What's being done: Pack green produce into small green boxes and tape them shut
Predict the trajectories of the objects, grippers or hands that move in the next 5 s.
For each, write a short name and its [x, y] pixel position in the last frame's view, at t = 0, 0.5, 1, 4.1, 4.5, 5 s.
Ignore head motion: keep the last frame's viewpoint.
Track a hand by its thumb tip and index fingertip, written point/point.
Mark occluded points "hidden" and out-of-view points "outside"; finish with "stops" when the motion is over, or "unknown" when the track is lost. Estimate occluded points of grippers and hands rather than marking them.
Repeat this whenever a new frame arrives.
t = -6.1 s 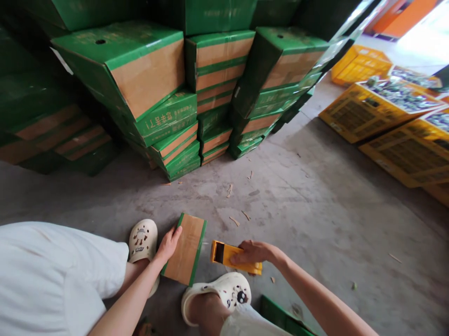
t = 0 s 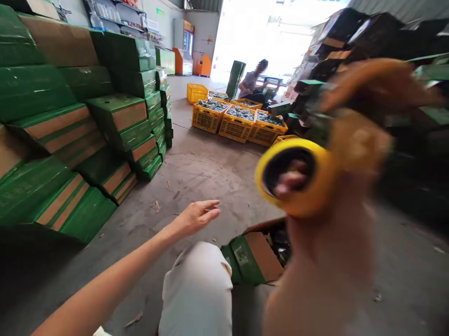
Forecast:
yellow tape dispenser: [330, 154] [312, 195] [302, 217] [174, 219] [174, 220] [155, 225]
small green cardboard box: [258, 255] [288, 259] [207, 188] [150, 243] [151, 246] [152, 247]
left hand: [219, 214]/[222, 205] [272, 228]/[265, 231] [189, 173]/[186, 177] [150, 245]/[146, 230] [158, 244]/[153, 229] [161, 261]/[154, 236]

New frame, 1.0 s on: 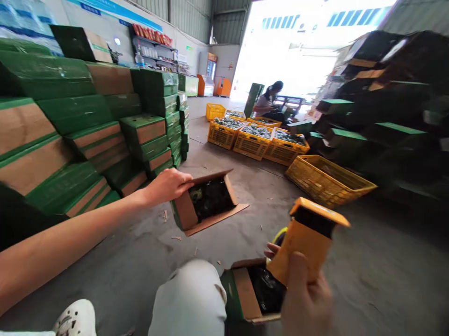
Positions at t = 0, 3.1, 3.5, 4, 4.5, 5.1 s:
yellow tape dispenser: [303, 245] [177, 232] [177, 233] [157, 234] [148, 245] [142, 249]
small green cardboard box: [205, 201] [150, 252] [151, 256] [151, 257] [145, 255] [142, 252]
left hand: [191, 185]/[189, 189] [149, 254]/[148, 238] [157, 255]/[155, 238] [158, 274]/[156, 246] [136, 265]/[139, 256] [130, 247]/[135, 252]
right hand: [297, 250]/[282, 247] [170, 243]/[177, 243] [170, 243]/[178, 244] [159, 228]/[165, 241] [147, 241]/[160, 247] [140, 246]/[150, 249]

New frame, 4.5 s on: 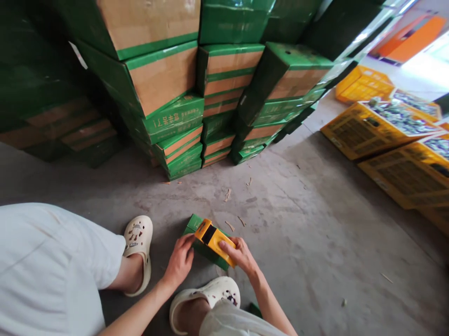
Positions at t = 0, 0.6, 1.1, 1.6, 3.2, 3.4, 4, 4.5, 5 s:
yellow tape dispenser: [216, 242] [209, 243] [209, 242] [216, 246] [216, 246] [215, 246] [239, 262] [237, 260] [224, 257]
small green cardboard box: [206, 243] [206, 240] [204, 240] [204, 240] [205, 241] [207, 240] [208, 241] [207, 241] [198, 236]
left hand: [194, 244]/[198, 234] [197, 225]/[197, 229] [193, 222]/[196, 225] [172, 210]/[172, 215] [188, 217]/[189, 215] [186, 228]/[191, 211] [191, 253]/[202, 223] [205, 256]/[218, 229] [194, 253]/[212, 229]
right hand: [219, 241]/[225, 253] [211, 243]/[216, 247] [207, 243]/[218, 250] [213, 247]/[224, 254] [212, 244]/[227, 253] [213, 242]/[227, 253] [230, 257]/[245, 268] [230, 257]/[243, 267] [221, 257]/[231, 268]

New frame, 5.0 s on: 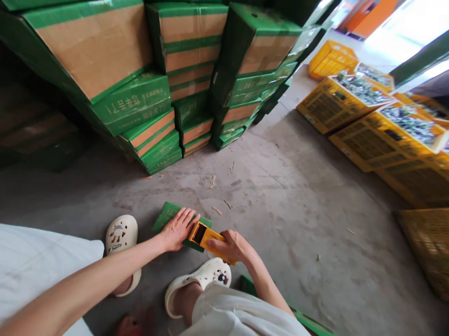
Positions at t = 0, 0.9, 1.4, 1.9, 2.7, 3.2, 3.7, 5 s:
yellow tape dispenser: [210, 241] [237, 252] [216, 240] [214, 240] [210, 238] [217, 237] [219, 232] [215, 229]
small green cardboard box: [182, 226] [176, 225] [178, 226] [181, 225] [187, 214] [187, 214] [187, 214] [184, 212]
left hand: [183, 242]/[198, 217] [176, 241]/[192, 214] [176, 242]/[193, 213] [170, 238]/[191, 214] [187, 216]/[190, 223] [180, 206]/[177, 207] [175, 200]/[172, 201] [183, 227]/[178, 195]
right hand: [207, 241]/[218, 249] [228, 250]/[241, 259] [214, 236]/[220, 237] unknown

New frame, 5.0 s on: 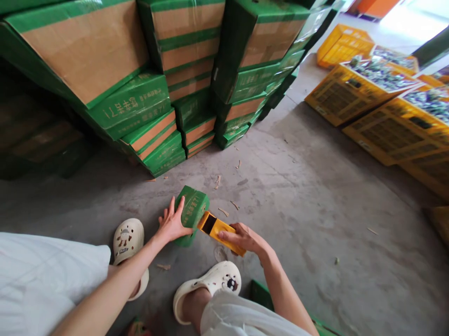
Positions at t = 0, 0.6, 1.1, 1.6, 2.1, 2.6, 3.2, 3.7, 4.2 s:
yellow tape dispenser: [221, 233] [237, 245] [220, 234] [211, 228] [229, 241] [228, 242] [194, 224] [221, 257] [203, 235]
small green cardboard box: [188, 216] [179, 211] [175, 209] [180, 212] [195, 226] [195, 225] [173, 215] [178, 214] [178, 215]
left hand: [189, 230]/[182, 197] [172, 216]/[166, 194] [165, 210]/[164, 194] [173, 215]/[171, 195] [186, 226]/[187, 217] [207, 238]/[199, 210] [171, 201]/[164, 194] [178, 201]/[173, 200] [178, 199]/[172, 198]
right hand: [220, 235]/[232, 242] [233, 245]/[243, 252] [214, 234]/[227, 240] [205, 225]/[213, 229] [221, 239]/[232, 244] [221, 240]/[231, 244] [190, 225]/[201, 230] [218, 255]/[225, 266] [198, 233]/[207, 241]

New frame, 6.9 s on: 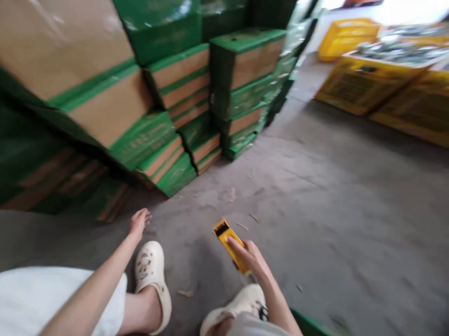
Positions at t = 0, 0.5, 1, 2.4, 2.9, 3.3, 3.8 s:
yellow tape dispenser: [232, 246] hidden hidden [254, 228] [253, 229] [249, 229] [248, 229]
small green cardboard box: [307, 325] [307, 325] hidden [219, 240] [217, 241] [214, 246] [213, 245]
left hand: [148, 213]/[149, 211] outside outside [215, 243]/[227, 231] [217, 250]/[219, 239] [219, 244]/[218, 238] [214, 245]/[219, 234]

